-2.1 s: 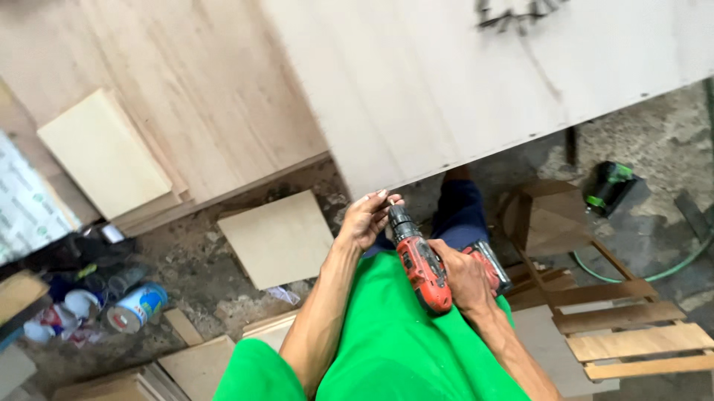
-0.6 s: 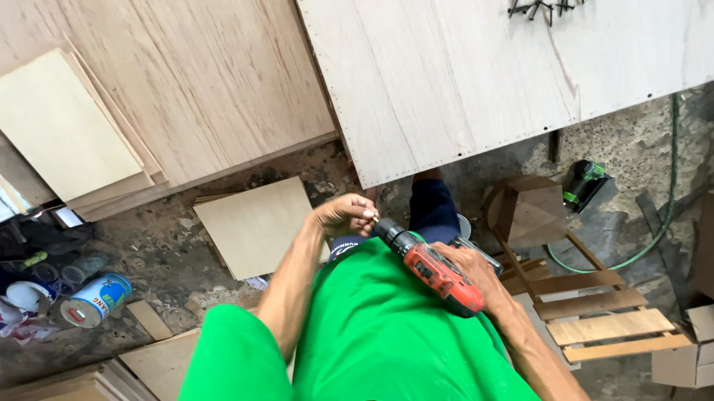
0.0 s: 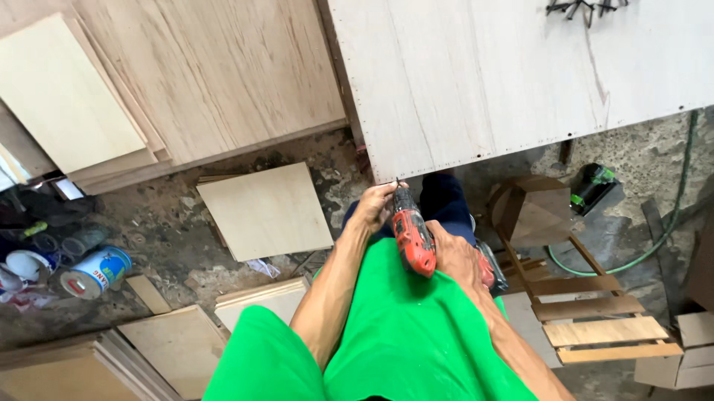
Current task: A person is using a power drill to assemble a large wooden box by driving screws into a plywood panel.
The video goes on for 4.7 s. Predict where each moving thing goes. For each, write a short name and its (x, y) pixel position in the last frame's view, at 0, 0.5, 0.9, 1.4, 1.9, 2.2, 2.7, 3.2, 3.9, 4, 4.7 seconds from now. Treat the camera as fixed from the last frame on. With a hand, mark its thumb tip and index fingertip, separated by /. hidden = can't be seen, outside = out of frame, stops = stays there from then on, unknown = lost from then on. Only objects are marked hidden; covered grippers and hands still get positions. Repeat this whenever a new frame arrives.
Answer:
red and black cordless drill: (413, 234) (409, 228) (399, 219) (393, 217) (388, 216) (389, 215) (389, 212) (387, 212) (446, 224) (480, 216) (471, 242)
left hand: (399, 185)/(403, 185) (396, 183)/(398, 185) (416, 218)/(383, 198) (397, 222)/(382, 197) (387, 221)/(377, 197) (393, 221)/(383, 196) (392, 215)/(380, 194) (388, 217)/(377, 193) (489, 85)/(473, 62) (543, 32)/(545, 4) (456, 91)/(449, 91)
right hand: (429, 245)/(423, 235) (427, 235)/(418, 224) (424, 227)/(419, 223) (421, 225)/(415, 224) (419, 220)/(410, 219) (414, 221)/(410, 221) (411, 219)/(409, 220) (418, 207)/(412, 211) (463, 230)/(461, 213) (495, 231)/(492, 220) (486, 250)/(484, 237)

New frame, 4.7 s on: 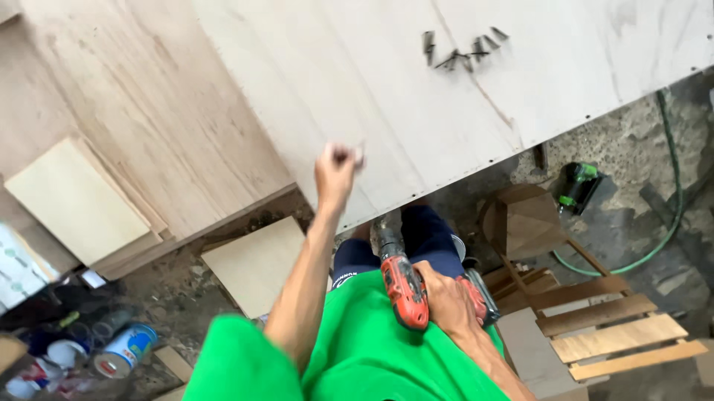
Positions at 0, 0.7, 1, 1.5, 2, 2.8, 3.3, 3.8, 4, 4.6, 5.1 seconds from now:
red and black cordless drill: (403, 284) (355, 328) (354, 320) (353, 284) (347, 280) (340, 280) (314, 274) (319, 270) (321, 270) (320, 264) (318, 263)
black screw: (350, 155) (329, 263) (329, 259) (346, 226) (345, 222) (336, 226) (304, 234) (309, 230) (312, 228) stops
left hand: (360, 153)/(355, 153) (316, 258)/(325, 260) (315, 254)/(324, 258) (341, 231)/(347, 228) (338, 226)/(344, 225) (333, 231)/(337, 229) (323, 284)/(303, 263) (333, 289)/(304, 260) (332, 289)/(304, 262) (332, 281)/(304, 257) (330, 278)/(303, 254)
right hand: (417, 290)/(416, 277) (361, 329)/(358, 309) (358, 324)/(356, 305) (361, 298)/(362, 273) (353, 292)/(356, 273) (347, 290)/(350, 270) (330, 284)/(332, 278) (332, 284)/(335, 272) (338, 285)/(345, 278) (335, 279)/(341, 272) (330, 276)/(338, 271)

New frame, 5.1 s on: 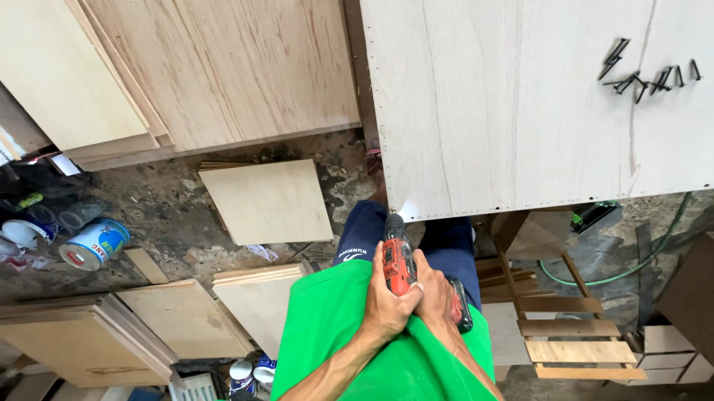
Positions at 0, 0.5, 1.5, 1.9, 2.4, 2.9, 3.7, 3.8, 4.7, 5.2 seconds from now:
red and black cordless drill: (397, 260) (414, 272) (503, 290) (470, 297) (443, 311) (410, 315) (378, 214) (381, 213) (387, 204) (387, 194)
black screw: hidden hidden (571, 41) (505, 85) (416, 246) (378, 238) (376, 131) (380, 129) (385, 145) (382, 133)
left hand: (419, 287)/(380, 244) (426, 267)/(385, 228) (577, 48)/(565, 47) (508, 95)/(515, 91) (418, 244)/(421, 243) (383, 229)/(387, 228) (375, 132)/(383, 137) (378, 129)/(386, 134) (432, 243)/(369, 175) (419, 228)/(367, 170)
right hand: (405, 276)/(413, 271) (429, 283)/(426, 265) (519, 312)/(514, 295) (481, 312)/(480, 297) (447, 318)/(455, 297) (415, 318)/(420, 295) (389, 233)/(396, 215) (391, 229)/(400, 213) (392, 227)/(398, 207) (398, 216)/(403, 220)

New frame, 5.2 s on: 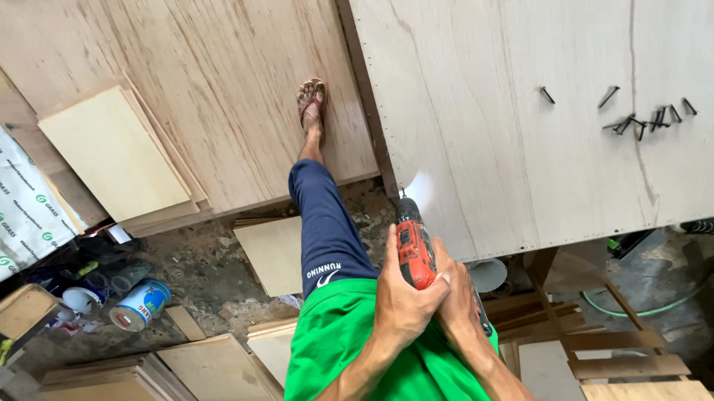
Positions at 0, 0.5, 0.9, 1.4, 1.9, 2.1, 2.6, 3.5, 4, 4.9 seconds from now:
red and black cordless drill: (413, 246) (411, 241) (411, 238) (411, 233) (411, 229) (410, 226) (420, 224) (459, 263) (369, 255) (291, 233)
black screw: (547, 95) (547, 95) (547, 95) (547, 95) (547, 95) (547, 95) (547, 95) (547, 95) (483, 108) (347, 136)
left hand: (446, 278)/(392, 225) (438, 268)/(390, 219) (438, 262)/(390, 210) (437, 255)/(391, 206) (437, 248)/(392, 201) (435, 246)/(391, 199) (443, 219)/(397, 184) (547, 78)/(591, 74) (520, 71)/(537, 62) (356, 124)/(361, 127)
right hand: (425, 265)/(430, 269) (424, 257)/(424, 259) (420, 256)/(426, 255) (417, 253)/(427, 251) (416, 247)/(424, 246) (416, 243)/(422, 243) (438, 254)/(436, 227) (442, 278)/(461, 266) (355, 238)/(365, 249) (270, 232)/(291, 221)

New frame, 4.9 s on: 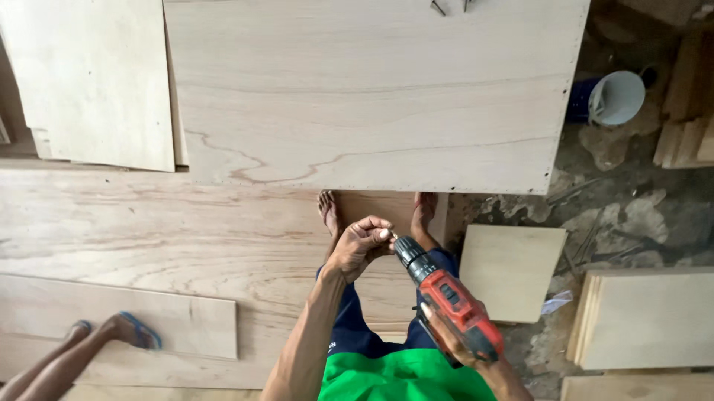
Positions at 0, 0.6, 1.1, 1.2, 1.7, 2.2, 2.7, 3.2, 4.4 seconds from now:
red and black cordless drill: (448, 301) (400, 313) (383, 263) (385, 252) (380, 240) (372, 235) (371, 231) (374, 233) (398, 242)
black screw: (394, 236) (328, 261) (378, 201) (377, 192) (367, 189) (359, 187) (361, 188) stops
left hand: (387, 232)/(390, 227) (323, 263)/(329, 261) (377, 200)/(385, 207) (375, 194)/(385, 200) (365, 190)/(375, 194) (358, 188)/(367, 190) stops
right hand: (441, 315)/(439, 296) (373, 329)/(390, 349) (378, 279)/(389, 259) (377, 267)/(388, 250) (367, 250)/(378, 235) (360, 246)/(369, 230) (358, 239)/(368, 225) (359, 239)/(370, 232) (396, 242)/(397, 239)

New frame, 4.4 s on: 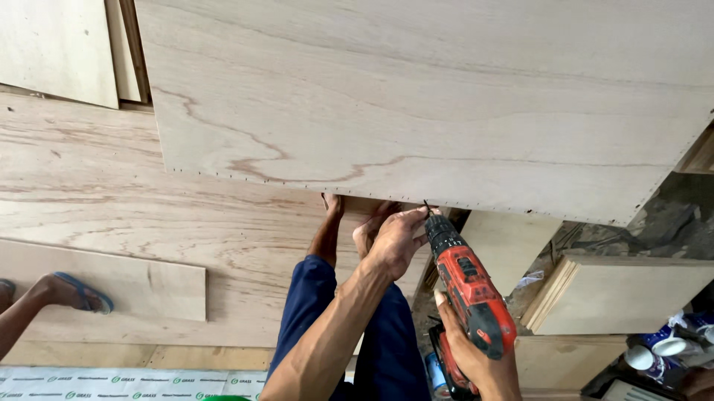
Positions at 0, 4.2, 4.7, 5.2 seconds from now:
red and black cordless drill: (471, 287) hidden hidden (365, 333)
black screw: hidden outside (322, 232) (319, 225)
left hand: (427, 210)/(435, 211) (517, 5)/outside (338, 219)/(338, 229) (336, 216)/(337, 219)

